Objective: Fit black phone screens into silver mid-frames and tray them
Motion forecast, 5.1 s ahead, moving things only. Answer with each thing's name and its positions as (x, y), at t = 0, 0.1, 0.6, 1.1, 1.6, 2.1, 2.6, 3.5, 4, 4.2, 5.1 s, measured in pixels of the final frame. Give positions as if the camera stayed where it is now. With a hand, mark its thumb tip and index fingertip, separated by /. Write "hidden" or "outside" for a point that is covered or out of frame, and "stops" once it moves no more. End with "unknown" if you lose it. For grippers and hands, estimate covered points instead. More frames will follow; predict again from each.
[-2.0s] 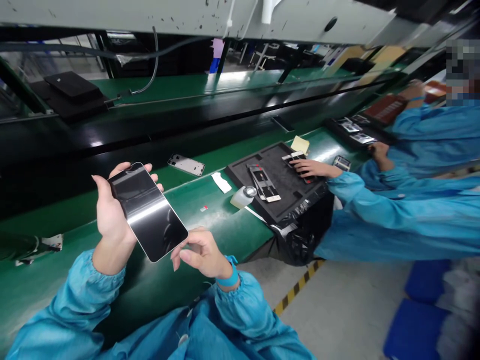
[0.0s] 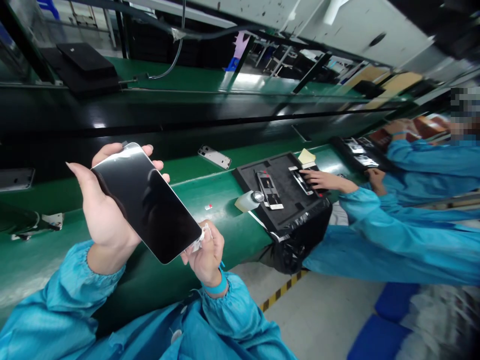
black-screen phone in silver frame: (147, 203) (146, 202) (145, 202) (146, 200) (156, 201) (164, 195) (186, 192) (199, 146) hidden hidden hidden
white wiping cloth: (199, 238) (198, 239) (201, 252) (203, 237) (207, 229) (197, 236) (201, 207) (223, 193) stops
silver phone mid-frame: (215, 157) (215, 157) (215, 157) (215, 157) (215, 157) (215, 157) (215, 157) (215, 157) (215, 157) (314, 124) (236, 131)
left hand: (64, 160)/(119, 148) (61, 158)/(118, 149) (63, 158)/(121, 149) (60, 157)/(120, 148) (70, 156)/(128, 149) (71, 149)/(132, 146) (125, 144)/(154, 150) (188, 124)/(178, 121) (243, 139)/(241, 131) (247, 137)/(244, 133) (206, 103)/(207, 101)
right hand: (205, 229)/(194, 241) (211, 227)/(192, 239) (228, 231)/(196, 240) (193, 240)/(194, 243) (217, 220)/(197, 238) (211, 227)/(192, 240) (220, 197)/(199, 206) (252, 216)/(229, 211) (285, 194)/(285, 189) (268, 200)/(277, 191) (271, 198)/(282, 190)

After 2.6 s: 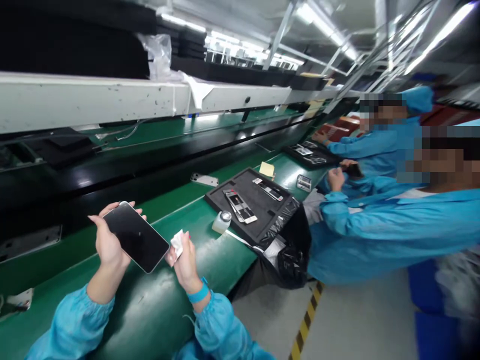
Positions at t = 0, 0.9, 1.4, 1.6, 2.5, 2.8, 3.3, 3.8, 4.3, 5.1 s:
black-screen phone in silver frame: (136, 237) (168, 187) hidden hidden hidden (180, 184) stops
white wiping cloth: (177, 243) (203, 223) stops
silver phone mid-frame: (205, 180) (205, 180) (205, 180) (213, 178) (173, 181) (149, 214) (137, 233) (157, 254) (177, 229) (182, 231)
black phone screen panel: (241, 205) (241, 205) (241, 205) (242, 206) (242, 206) (242, 206) (241, 190) (159, 208) (163, 207) (164, 208)
left hand: (89, 208)/(118, 205) (157, 171)/(149, 170) (208, 171)/(205, 165) (212, 169)/(209, 166) (163, 156)/(165, 154) (129, 184)/(146, 179) (93, 199)/(121, 190) (111, 214)/(158, 204) (162, 236)/(176, 208) (172, 238)/(175, 204)
right hand: (187, 229)/(174, 242) (219, 240)/(203, 240) (252, 210)/(253, 205) (244, 219)/(250, 208) (245, 217)/(252, 207) (243, 217)/(251, 213) (249, 193)/(250, 203) (172, 225)/(173, 230) (182, 216)/(177, 198) (191, 216)/(193, 224)

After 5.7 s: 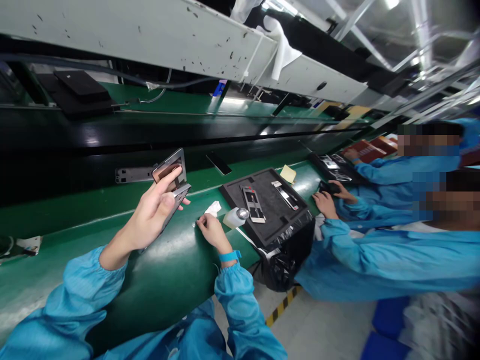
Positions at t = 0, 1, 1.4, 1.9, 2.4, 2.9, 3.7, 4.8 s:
silver phone mid-frame: (171, 206) (172, 245) (161, 245) (153, 265) (161, 215) (167, 214) (180, 222) (176, 221)
black phone screen panel: (170, 171) (209, 220) (228, 234) (228, 229) (206, 235) (201, 234) (189, 221) (183, 219)
left hand: (172, 194)/(180, 168) (162, 193)/(203, 194) (133, 176)/(186, 187) (114, 182)/(177, 183) (128, 179)/(155, 162) (148, 191)/(161, 166) (186, 204)/(180, 186) (185, 202)/(178, 185)
right hand: (198, 221)/(200, 225) (219, 229)/(197, 229) (244, 240)/(201, 239) (226, 260)/(213, 227) (206, 266)/(204, 231) (204, 266)/(200, 231) (190, 256)/(191, 211) (174, 253)/(181, 209)

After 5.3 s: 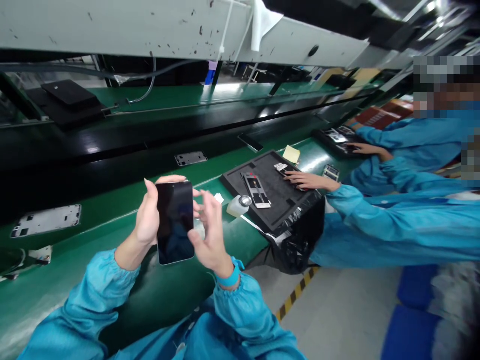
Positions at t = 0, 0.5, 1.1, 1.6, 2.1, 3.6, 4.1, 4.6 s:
silver phone mid-frame: (175, 222) (187, 243) (169, 235) (142, 231) (123, 237) hidden (209, 152) (209, 152)
black phone screen panel: (175, 222) (187, 243) (169, 235) (142, 231) (123, 237) hidden (209, 152) (209, 152)
left hand: (154, 176)/(185, 181) (183, 200)/(207, 209) (166, 182)/(182, 189) (101, 174)/(142, 173) (54, 184)/(116, 172) unknown
right hand: (192, 228)/(196, 188) (207, 205)/(205, 232) (201, 219)/(187, 233) (182, 248)/(189, 266) (155, 267)/(158, 277) (300, 168)/(294, 175) (281, 174)/(294, 173) (281, 177)/(288, 169)

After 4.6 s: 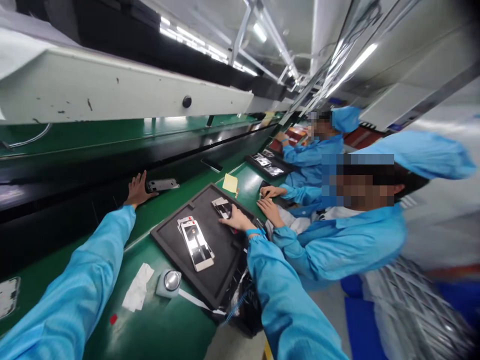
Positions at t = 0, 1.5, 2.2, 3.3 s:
silver phone mid-frame: (163, 185) (53, 290) (128, 332) (55, 296)
black phone screen panel: (224, 211) (200, 245) outside outside
left hand: (160, 191)/(144, 172) outside/(12, 270) unknown
right hand: (221, 219)/(227, 208) (195, 251)/(210, 250) outside (105, 322)/(107, 333)

